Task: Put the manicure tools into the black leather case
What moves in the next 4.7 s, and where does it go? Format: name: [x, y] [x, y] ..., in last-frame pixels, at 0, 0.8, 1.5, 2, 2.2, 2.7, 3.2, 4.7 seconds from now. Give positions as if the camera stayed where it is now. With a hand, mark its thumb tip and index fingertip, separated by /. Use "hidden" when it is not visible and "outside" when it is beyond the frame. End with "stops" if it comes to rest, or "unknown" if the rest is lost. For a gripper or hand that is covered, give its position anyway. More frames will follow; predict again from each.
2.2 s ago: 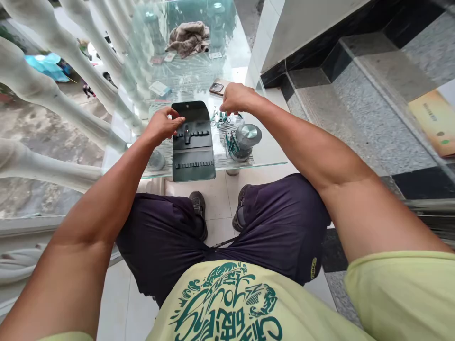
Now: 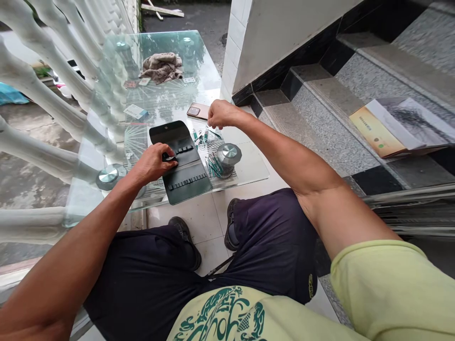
cuticle nipper: [169, 157] [159, 158] [163, 154] [163, 155] [164, 157] [164, 157] [164, 160] [167, 160]
left hand: [176, 164]/[173, 159] [167, 162]/[165, 156] [161, 148]/[163, 144] [165, 144]/[164, 144] [165, 143]/[163, 146] [168, 173]/[161, 157] [168, 173]/[156, 164] [168, 164]/[160, 155]
right hand: [207, 130]/[209, 127] [217, 120]/[215, 116] [168, 135]/[168, 140] [147, 125]/[156, 127] [147, 129]/[152, 131] [149, 142]/[153, 140] [150, 148]/[159, 153] [172, 147]/[171, 150]

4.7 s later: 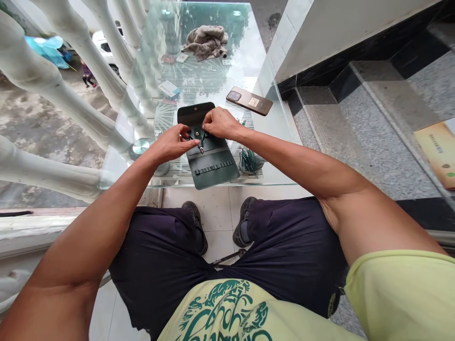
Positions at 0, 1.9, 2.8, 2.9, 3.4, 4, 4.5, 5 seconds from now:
large green nail clipper: [245, 126] [245, 126] [245, 126] [245, 126] [245, 126] [234, 124] [228, 104] [218, 126]
left hand: [199, 146]/[191, 135] [195, 130]/[187, 132] [191, 134]/[186, 133] [190, 132]/[186, 131] [206, 135]/[205, 126] [202, 138]/[199, 129] [205, 116]/[205, 117] [217, 131]/[214, 128]
right hand: [205, 129]/[203, 131] [242, 103]/[240, 105] [246, 117]/[246, 115] [247, 113]/[248, 112] [241, 119]/[246, 116] [231, 117]/[233, 109] [224, 95]/[227, 98] [205, 122]/[212, 118]

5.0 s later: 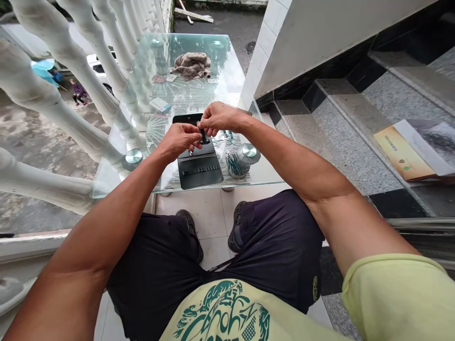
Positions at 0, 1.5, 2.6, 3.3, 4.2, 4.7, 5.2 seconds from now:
large green nail clipper: [203, 134] [205, 135] [206, 139] [204, 143] [209, 147] stops
small green nail clipper: [225, 134] [225, 134] [225, 134] [225, 134] [225, 134] [229, 131] [231, 122]
left hand: [204, 139]/[201, 137] [207, 133]/[202, 127] [199, 145]/[201, 139] [204, 156]/[204, 140] [205, 151]/[207, 138] [199, 139]/[198, 129] [192, 138]/[192, 132]
right hand: [193, 132]/[199, 128] [199, 124]/[201, 122] [196, 131]/[200, 130] [207, 143]/[206, 140] [224, 121]/[227, 124] [226, 132]/[230, 126] [223, 120]/[227, 118]

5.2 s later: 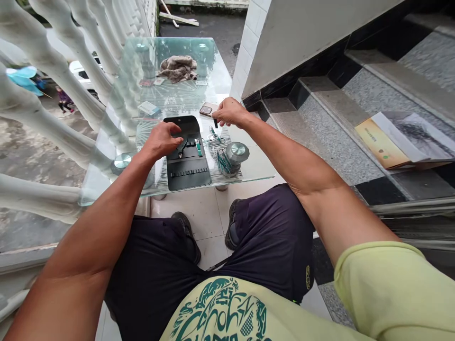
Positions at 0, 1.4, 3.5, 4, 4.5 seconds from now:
small green nail clipper: [215, 122] [189, 140] [189, 146] stops
small green nail clipper: [214, 134] hidden [211, 136] [201, 121] [194, 141]
left hand: [181, 141]/[181, 134] [177, 152]/[182, 141] [180, 153]/[181, 140] stops
right hand: [211, 122]/[215, 119] [187, 130]/[186, 129] [209, 132]/[215, 127] [199, 118]/[201, 117] [190, 132]/[193, 129]

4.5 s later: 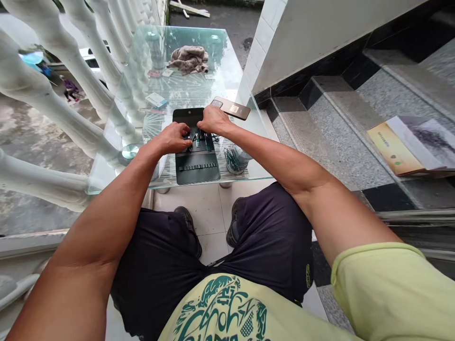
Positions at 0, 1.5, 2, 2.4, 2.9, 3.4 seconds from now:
left hand: [190, 145]/[191, 134] [190, 145]/[191, 134] [189, 144]/[191, 134] [181, 135]/[183, 129] [176, 134]/[175, 131] [177, 135]/[175, 131]
right hand: [199, 125]/[202, 123] [198, 128]/[199, 132] [198, 126]/[201, 128] [229, 121]/[229, 118] [226, 129]/[227, 121] [230, 132]/[232, 124]

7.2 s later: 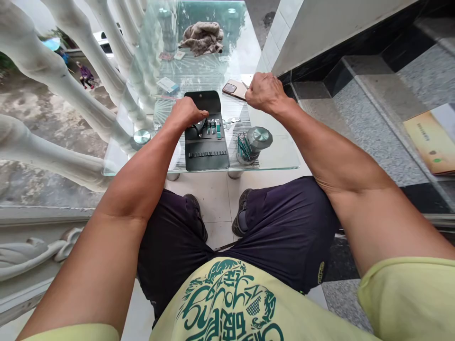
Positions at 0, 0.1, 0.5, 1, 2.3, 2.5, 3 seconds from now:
small manicure scissors: [247, 87] [245, 86] [226, 99] [205, 111] [187, 145] stops
left hand: [206, 120]/[198, 113] [202, 115]/[193, 115] [185, 120]/[178, 121] [206, 111]/[199, 113] [192, 146]/[183, 141] [191, 144]/[182, 140] [188, 141]/[181, 140]
right hand: [241, 93]/[245, 97] [233, 95]/[236, 103] [217, 97]/[225, 101] [197, 117]/[205, 111] [210, 133]/[209, 138] [215, 125]/[214, 128] [236, 95]/[242, 99]

